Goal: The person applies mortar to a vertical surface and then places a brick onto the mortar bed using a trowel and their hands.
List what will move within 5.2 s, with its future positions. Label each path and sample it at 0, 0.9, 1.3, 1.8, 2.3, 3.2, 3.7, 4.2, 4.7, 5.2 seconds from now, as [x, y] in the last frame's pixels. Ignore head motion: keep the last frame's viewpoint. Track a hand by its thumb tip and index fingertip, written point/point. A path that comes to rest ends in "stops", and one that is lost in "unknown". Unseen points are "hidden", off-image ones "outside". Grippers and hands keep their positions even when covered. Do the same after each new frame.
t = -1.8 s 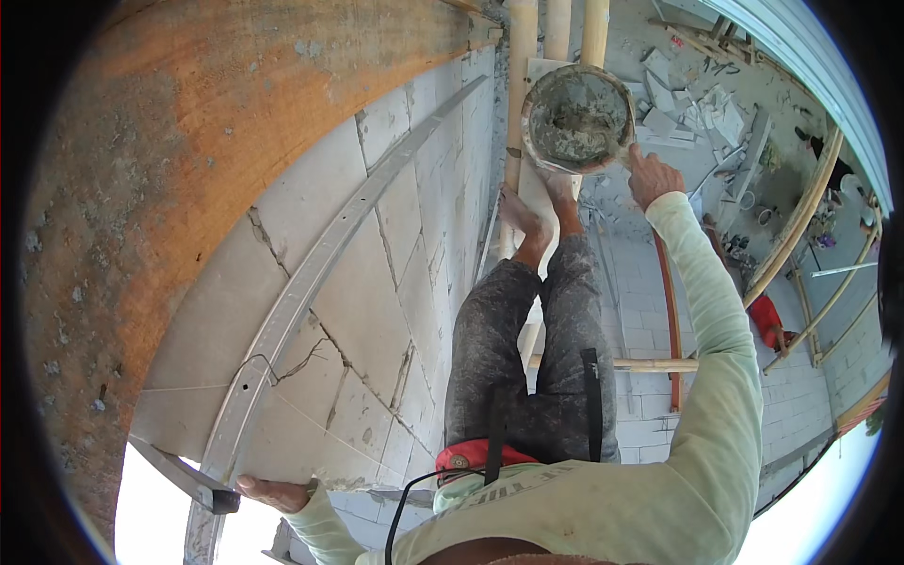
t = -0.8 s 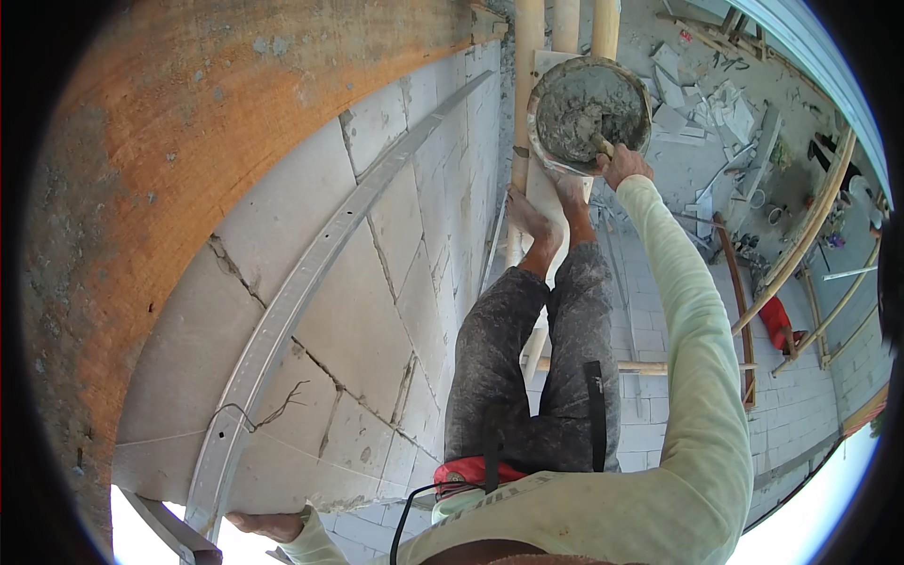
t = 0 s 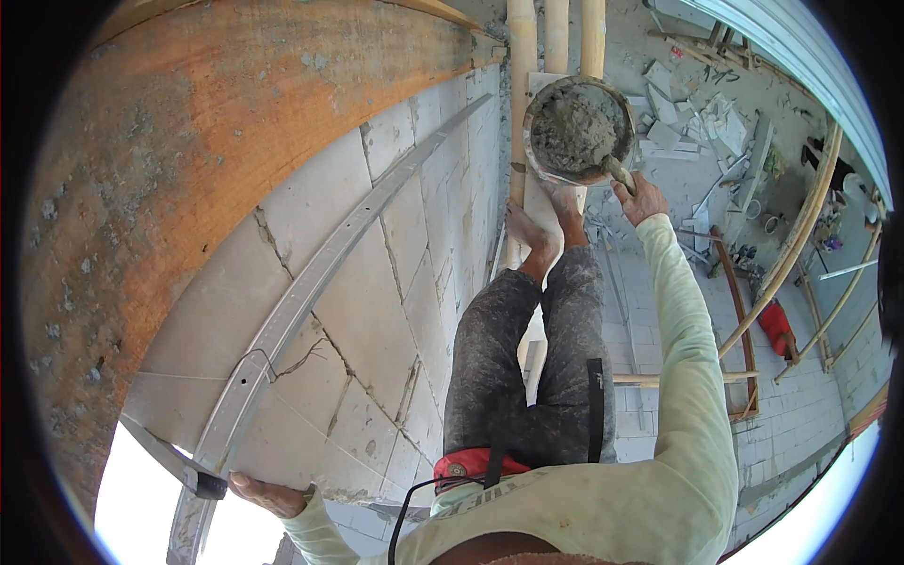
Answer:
mortar trowel with wooden handle: [596, 150] hidden hidden hidden [701, 145] [593, 142] [584, 151] [612, 170] hidden hidden
left hand: [229, 473]/[231, 446] [279, 419]/[217, 378] [284, 417]/[221, 379] [288, 424]/[228, 379] [281, 417]/[226, 389] [248, 488]/[206, 469] [243, 486]/[220, 453] [263, 450]/[232, 417] [283, 416]/[223, 378] [287, 423]/[228, 377]

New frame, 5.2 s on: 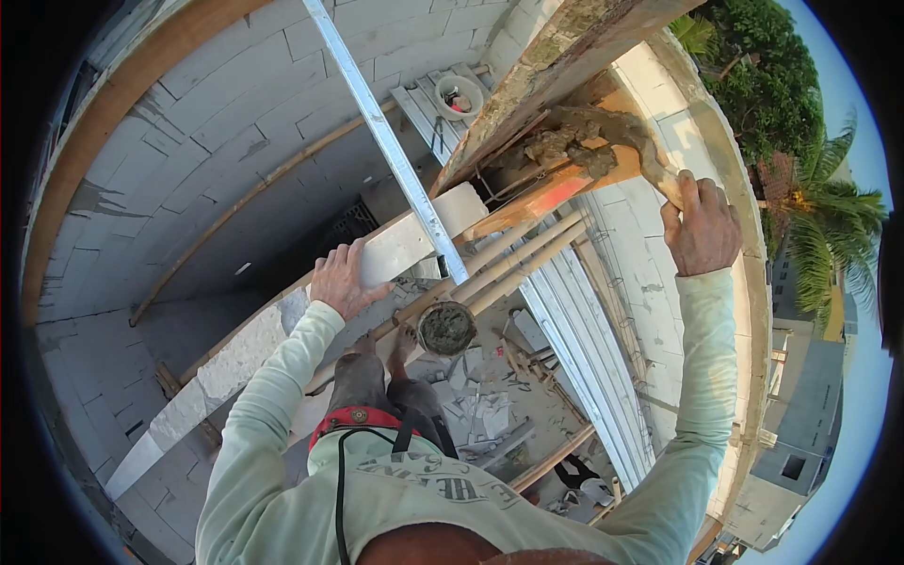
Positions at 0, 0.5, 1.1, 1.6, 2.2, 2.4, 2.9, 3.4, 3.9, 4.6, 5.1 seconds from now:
mortar trowel with wooden handle: [638, 145] [688, 169] [660, 190] [683, 208] [471, 355] [457, 346] [435, 345] [430, 340] [434, 341] [486, 355] [636, 319]
left hand: [388, 287]/[357, 238] [387, 284]/[356, 236] [391, 283]/[359, 234] [385, 286]/[355, 239] [368, 274]/[336, 234] [369, 274]/[328, 242] [318, 274]/[278, 239] [307, 277]/[272, 227] [301, 280]/[263, 240] [374, 277]/[341, 241] [384, 281]/[353, 234]
right hand: [674, 199]/[683, 171] [700, 247]/[716, 226] [702, 263]/[711, 237] [675, 281]/[693, 266] [475, 370]/[475, 369] [452, 355]/[450, 355] [437, 356]/[438, 358] [429, 348]/[432, 351] [434, 359]/[438, 358] [491, 386]/[497, 379] [657, 373]/[657, 353]

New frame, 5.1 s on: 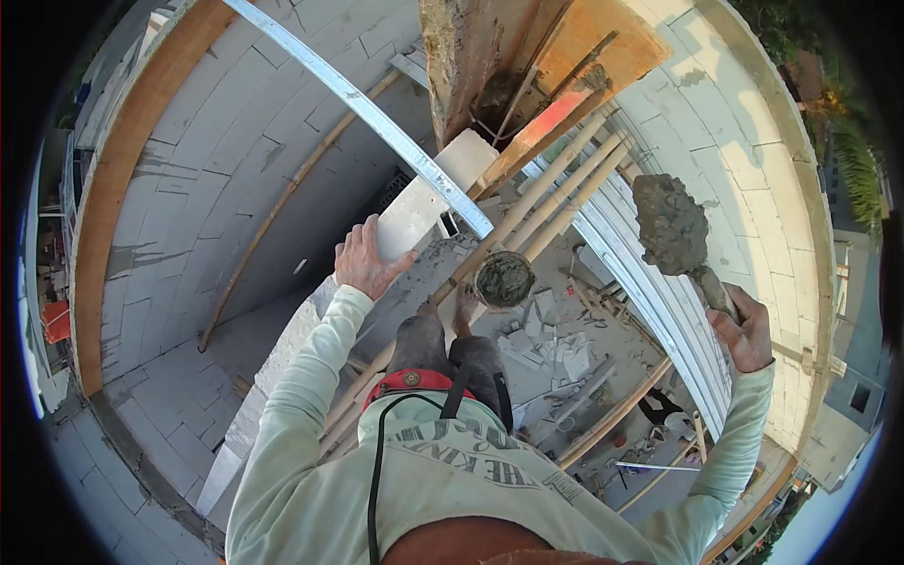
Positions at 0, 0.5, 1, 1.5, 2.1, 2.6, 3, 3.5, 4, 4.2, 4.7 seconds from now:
mortar trowel with wooden handle: [685, 251] [630, 30] [688, 160] [554, 291] [519, 283] [504, 303] [499, 297] [517, 297] [592, 293] [673, 223] [662, 28]
left hand: [411, 253]/[370, 214] [416, 261]/[375, 219] [411, 257]/[367, 217] [386, 258]/[338, 223] [338, 272]/[293, 248] [356, 280]/[326, 239] [367, 247]/[322, 217] [375, 246]/[329, 207] [401, 255]/[360, 214] [413, 250]/[371, 211] [417, 255]/[376, 216]
right hand: [714, 314]/[714, 289] [726, 83]/[709, 41] [714, 247]/[720, 214] [565, 312]/[570, 307] [516, 294]/[518, 295] [507, 311]/[511, 308] [504, 311]/[506, 309] [525, 324]/[527, 321] [608, 338]/[613, 330] [704, 294]/[701, 284] [727, 120]/[736, 91]

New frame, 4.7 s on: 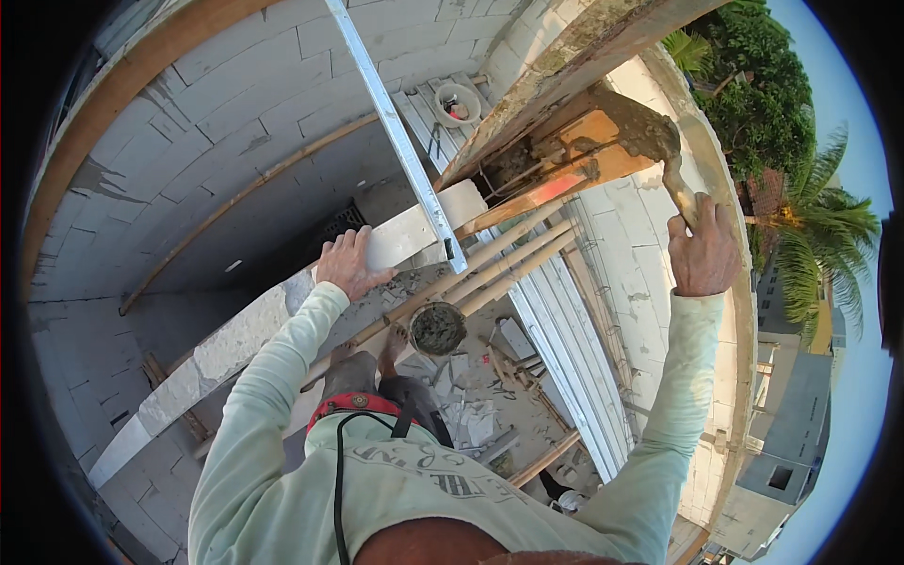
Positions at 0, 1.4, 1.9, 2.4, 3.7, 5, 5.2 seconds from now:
mortar trowel with wooden handle: [655, 143] [460, 340] [442, 344] [423, 343] [485, 355] [603, 135] [584, 135]
left hand: [393, 273]/[365, 227] [361, 255]/[324, 229] [298, 271]/[281, 219] [280, 301]/[316, 251] [380, 263]/[351, 223] [398, 271]/[369, 226] [396, 272]/[368, 227]
right hand: [682, 214]/[695, 195] [448, 351]/[447, 352] [433, 350]/[435, 351] [422, 351]/[426, 353] [486, 379]/[492, 376] [657, 167]/[644, 137] [626, 156]/[617, 133]

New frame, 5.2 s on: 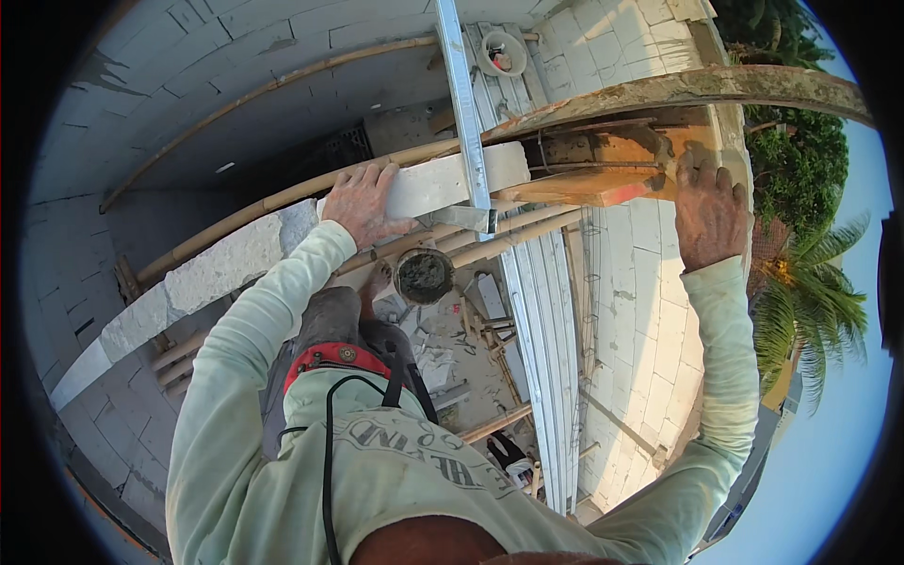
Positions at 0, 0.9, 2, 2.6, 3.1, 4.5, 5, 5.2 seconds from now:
mortar trowel with wooden handle: [664, 150] [705, 162] [447, 294] [428, 287] [416, 288] [526, 312] [697, 188] [714, 180]
left hand: [410, 221]/[391, 163] [409, 224]/[393, 165] [390, 206]/[359, 158] [318, 219]/[346, 161] [311, 192]/[296, 125] [391, 215]/[374, 156] [410, 219]/[391, 157] [409, 222]/[388, 160]
right hand: [697, 190]/[698, 164] [752, 231]/[752, 194] [447, 310]/[451, 311] [428, 295]/[430, 295] [412, 295]/[416, 296] [531, 353]/[537, 344] [721, 257]/[738, 236] [726, 257]/[745, 234]

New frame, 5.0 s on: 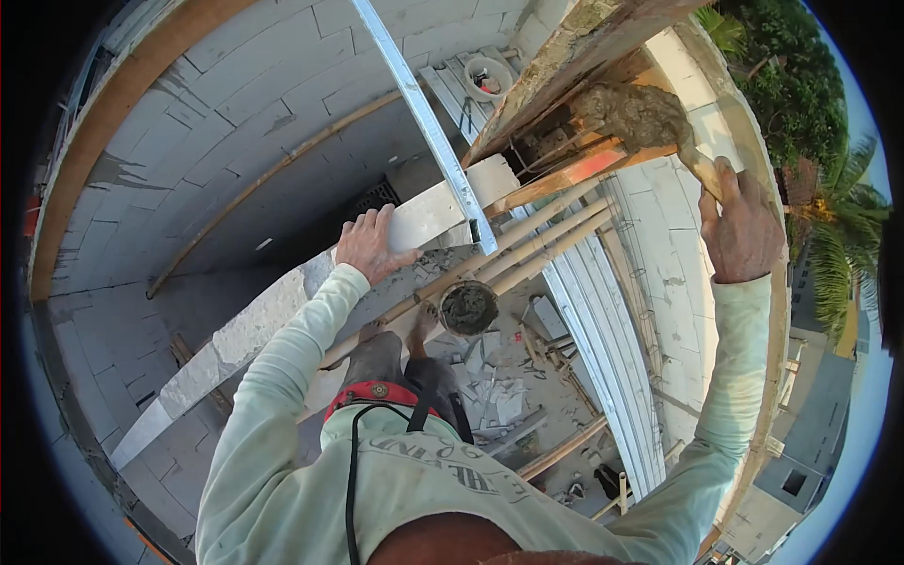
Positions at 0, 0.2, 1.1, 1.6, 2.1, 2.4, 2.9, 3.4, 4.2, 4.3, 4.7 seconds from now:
mortar trowel with wooden handle: [661, 130] [674, 115] [512, 336] [474, 320] [449, 324] [445, 317] [454, 316] [493, 335] [654, 138] [659, 124] [650, 101]
left hand: [414, 252]/[384, 202] [414, 256]/[382, 205] [394, 247]/[366, 210] [337, 261]/[317, 213] [303, 232]/[278, 200] [291, 231]/[255, 196] [334, 241]/[306, 202] [396, 248]/[365, 207] [414, 254]/[384, 204] stops
right hand: [714, 192]/[722, 162] [718, 190]/[727, 156] [515, 358]/[522, 358] [467, 327]/[466, 329] [448, 331]/[450, 335] [442, 320]/[444, 327] [448, 332]/[452, 333] [491, 359]/[495, 358] [681, 205]/[702, 186] [686, 198]/[704, 180] [715, 154]/[710, 121]

